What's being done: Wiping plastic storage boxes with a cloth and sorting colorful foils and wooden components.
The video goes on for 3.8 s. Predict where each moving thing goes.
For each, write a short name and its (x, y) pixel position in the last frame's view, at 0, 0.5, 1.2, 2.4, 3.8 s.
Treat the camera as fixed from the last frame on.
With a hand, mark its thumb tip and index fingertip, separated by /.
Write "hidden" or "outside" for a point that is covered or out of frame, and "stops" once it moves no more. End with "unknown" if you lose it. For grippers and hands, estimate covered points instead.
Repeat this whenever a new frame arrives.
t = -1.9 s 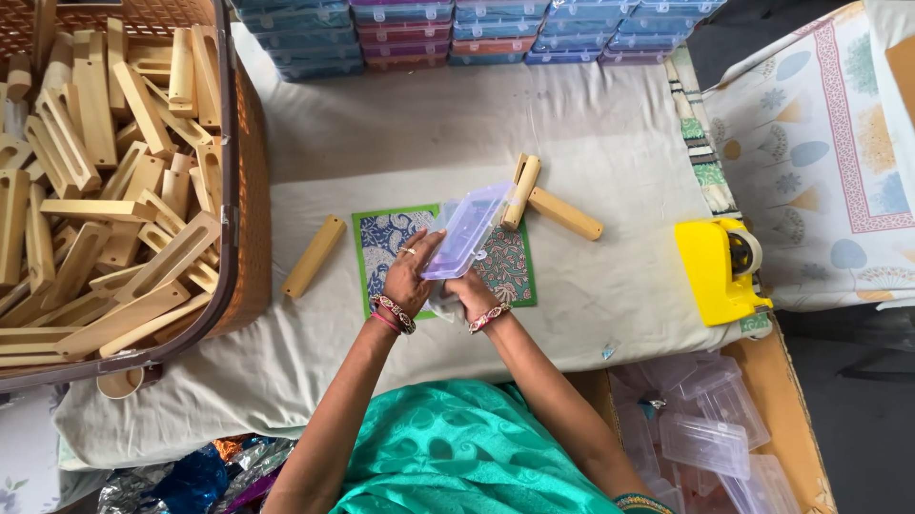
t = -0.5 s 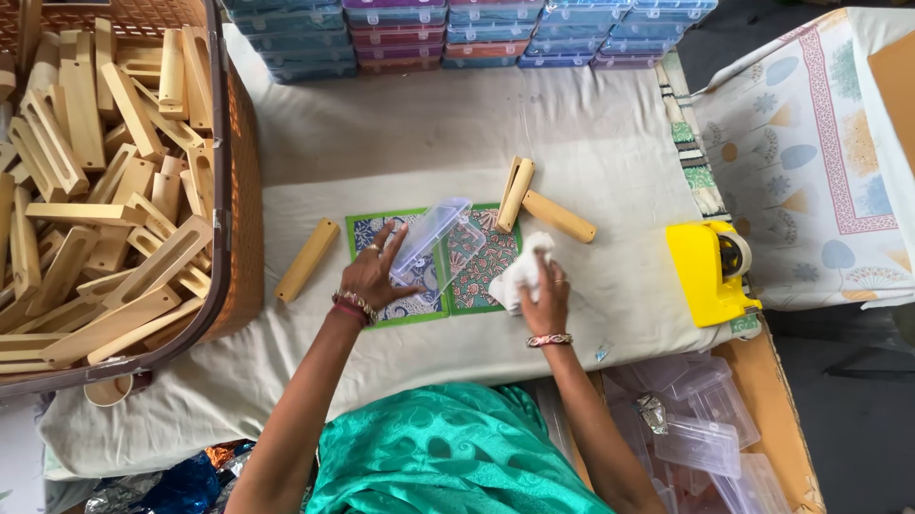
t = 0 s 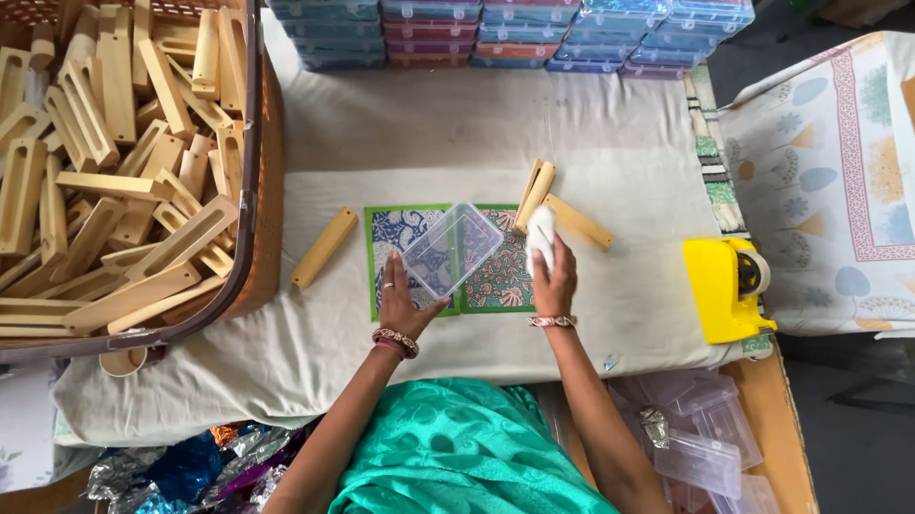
clear plastic storage box: (453, 250) (459, 241) (461, 245) (451, 252) (450, 271)
white wiping cloth: (540, 238) (412, 246) (418, 262) (458, 260) (429, 264)
left hand: (447, 300)/(395, 252) (438, 296)/(392, 255) (434, 296)/(394, 253) (447, 307)/(392, 251) (432, 291)/(418, 265)
right hand: (536, 250)/(552, 233) (427, 281)/(419, 255) (431, 294)/(421, 268) (471, 294)/(464, 271) (457, 282)/(450, 268)

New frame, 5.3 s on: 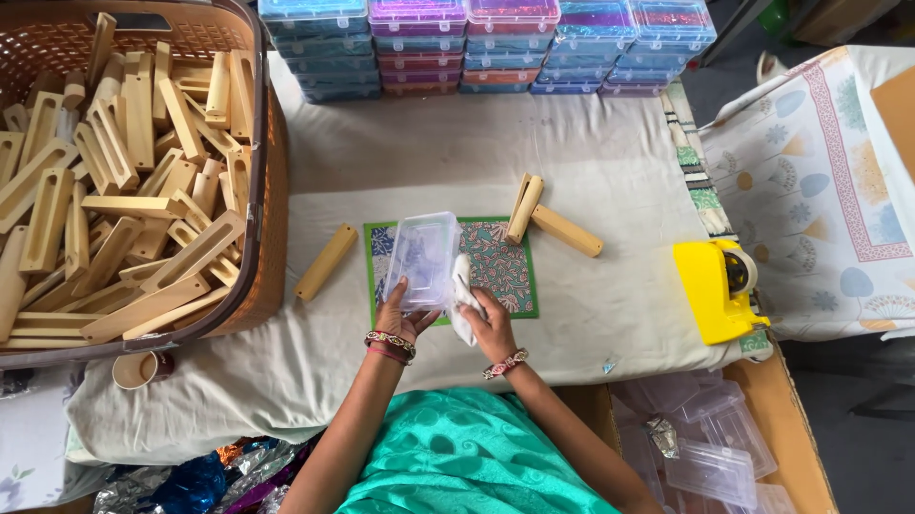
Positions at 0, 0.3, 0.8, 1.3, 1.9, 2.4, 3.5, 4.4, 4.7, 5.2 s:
clear plastic storage box: (423, 261) (431, 255) (449, 252) (435, 256) (430, 263) (446, 253) (433, 260) (425, 262) (427, 260) (438, 256)
white wiping cloth: (463, 297) (485, 284) (445, 323) (549, 324) (448, 223) (397, 255) (412, 246) (431, 232) (448, 222) (410, 277)
left hand: (405, 279)/(404, 279) (413, 276)/(420, 281) (434, 277)/(441, 287) (405, 253)/(377, 240) (428, 305)/(388, 265) (425, 304)/(390, 268) (426, 300)/(384, 263) (423, 299)/(384, 263) (423, 297)/(386, 262) (417, 303)/(386, 262)
right hand: (466, 307)/(466, 292) (484, 296)/(488, 280) (453, 342)/(445, 321) (551, 330)/(554, 317) (453, 249)/(449, 232) (419, 287)/(401, 266) (424, 263)/(410, 249) (448, 249)/(433, 239) (455, 250)/(452, 233) (434, 300)/(411, 283)

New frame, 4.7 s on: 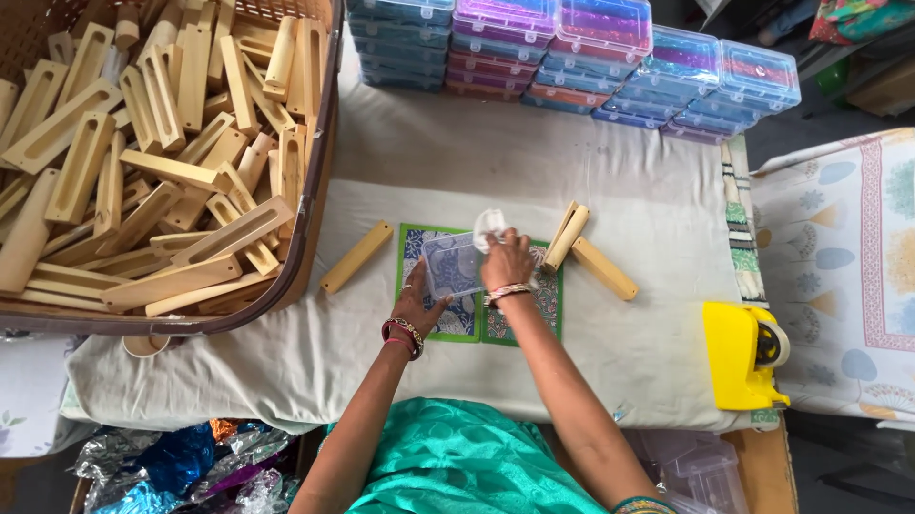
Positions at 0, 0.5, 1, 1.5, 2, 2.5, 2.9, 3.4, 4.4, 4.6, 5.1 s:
clear plastic storage box: (460, 263) (473, 261) (464, 262) (457, 264) (482, 260) (470, 264) (463, 264) (471, 266) (486, 293) (473, 296) (478, 299)
white wiping cloth: (489, 228) (443, 278) (504, 241) (477, 230) (434, 252) (471, 282) (499, 242) (510, 266) (474, 290) (497, 273) (527, 302)
left hand: (449, 300)/(419, 256) (442, 304)/(419, 256) (448, 303)/(418, 255) (448, 303)/(419, 255) (442, 305)/(417, 259) (443, 305)/(416, 256) (446, 303)/(417, 256) (447, 302)/(421, 257) (452, 317)/(446, 285) (451, 318)/(442, 284) (445, 318)/(432, 285)
right hand: (490, 259)/(489, 240) (462, 307)/(443, 284) (512, 267)/(504, 250) (477, 263)/(480, 237) (454, 282)/(436, 259) (488, 309)/(469, 294) (512, 264)/(500, 250) (516, 292)/(512, 268) (497, 311)/(481, 294) (518, 298)/(505, 280) (532, 291)/(526, 279)

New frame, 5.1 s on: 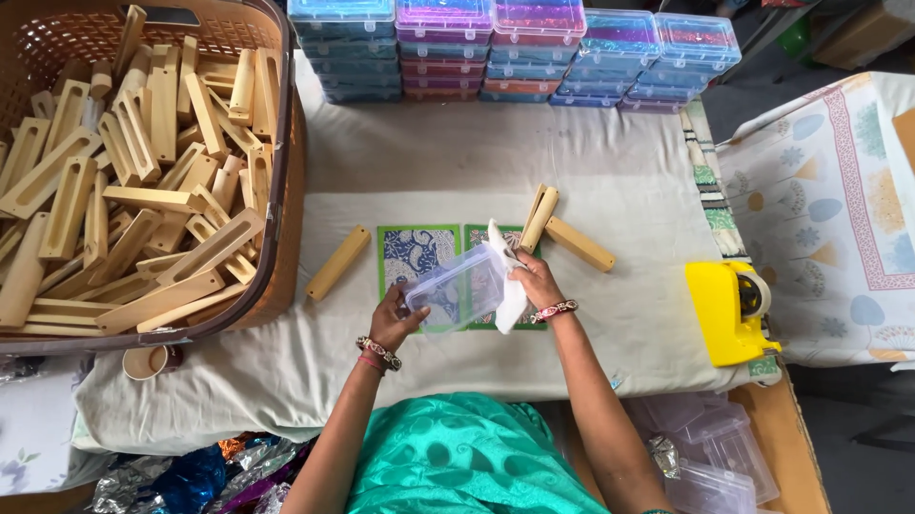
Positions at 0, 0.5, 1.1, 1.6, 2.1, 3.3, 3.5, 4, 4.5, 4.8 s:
clear plastic storage box: (457, 288) (449, 258) (437, 260) (447, 261) (445, 257) (457, 269) (456, 267) (455, 270) (452, 272) (464, 273)
white wiping cloth: (508, 286) (491, 284) (472, 294) (480, 300) (450, 320) (431, 264) (432, 292) (438, 262) (485, 253) (603, 293)
left hand: (427, 310)/(412, 281) (420, 287)/(417, 275) (421, 290)/(415, 284) (428, 287)/(436, 290) (437, 287)/(435, 293) (447, 323)/(397, 270) (443, 320)/(398, 270) (447, 325)/(397, 270) (445, 324)/(398, 268) (450, 331)/(416, 262)
right hand: (511, 274)/(504, 264) (499, 282)/(503, 258) (475, 303)/(473, 278) (476, 311)/(482, 287) (463, 343)/(442, 319) (440, 293)/(433, 269) (443, 323)/(428, 305) (451, 285)/(441, 270) (498, 283)/(490, 262) (601, 309)/(602, 290)

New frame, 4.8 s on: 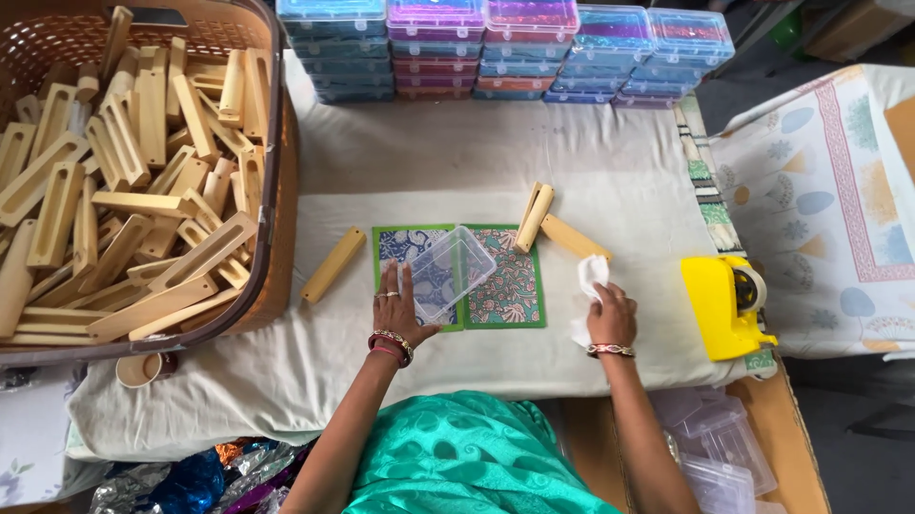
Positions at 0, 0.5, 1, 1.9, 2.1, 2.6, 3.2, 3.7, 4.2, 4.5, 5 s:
clear plastic storage box: (450, 271) (456, 278) (546, 280) (651, 254) stops
white wiping cloth: (592, 286) (608, 301) (608, 301) (608, 301) (608, 301) (608, 301) (608, 301) (605, 294) (425, 298) (442, 249) (492, 246)
wooden slotted block with hinged roller: (533, 217) (533, 217) (533, 217) (529, 205) (512, 221) (442, 272) (441, 288) (450, 280) (459, 279) (448, 292) (463, 278)
left hand: (440, 330)/(402, 263) (441, 332)/(420, 264) (488, 336)/(482, 260) (528, 238)/(504, 222) (496, 245)/(483, 239) (418, 302)/(415, 283) (421, 317)/(415, 292) (431, 305)/(428, 296) (436, 319)/(439, 316) (431, 312)/(438, 319) (442, 308)/(437, 288)
right hand: (591, 302)/(591, 282) (483, 284)/(501, 264) (579, 296)/(584, 289) (584, 323)/(609, 304) (584, 320)/(606, 303) (532, 299)/(544, 271) (473, 283)/(464, 267) (598, 312)/(603, 294) (441, 303)/(438, 292) (454, 265)/(453, 251) (496, 253)/(496, 237)

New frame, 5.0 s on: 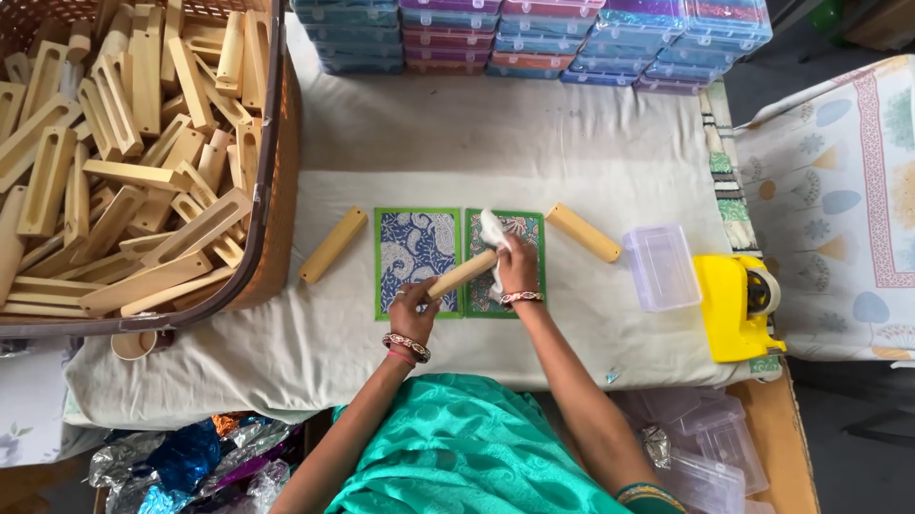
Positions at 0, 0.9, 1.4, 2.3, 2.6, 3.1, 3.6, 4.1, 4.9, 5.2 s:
white wiping cloth: (495, 243) (571, 287) (612, 302) (612, 302) (612, 302) (612, 302) hidden hidden hidden hidden
wooden slotted block with hinged roller: (462, 273) (411, 249) (408, 242) (390, 223) stops
crumpled orange and silver foil: (224, 424) (224, 424) (224, 424) (224, 424) (224, 424) (224, 424) (187, 471) (196, 438) (157, 445) (177, 414)
left hand: (438, 301)/(435, 280) (398, 281)/(388, 260) (380, 279)/(375, 255) (325, 408)/(314, 399) (271, 436)/(262, 437) (236, 419)/(229, 422) (209, 474)/(215, 470) (230, 480)/(230, 475) (216, 431)/(148, 436) (211, 459)/(192, 444)
right hand: (498, 249)/(500, 232) (577, 277)/(589, 268) (578, 251)/(600, 224) (491, 254)/(494, 239) (489, 246)/(492, 234) (493, 237)/(498, 221) (362, 318)/(354, 298) (252, 414)/(232, 409) (209, 417)/(210, 417) (229, 367)/(231, 367)

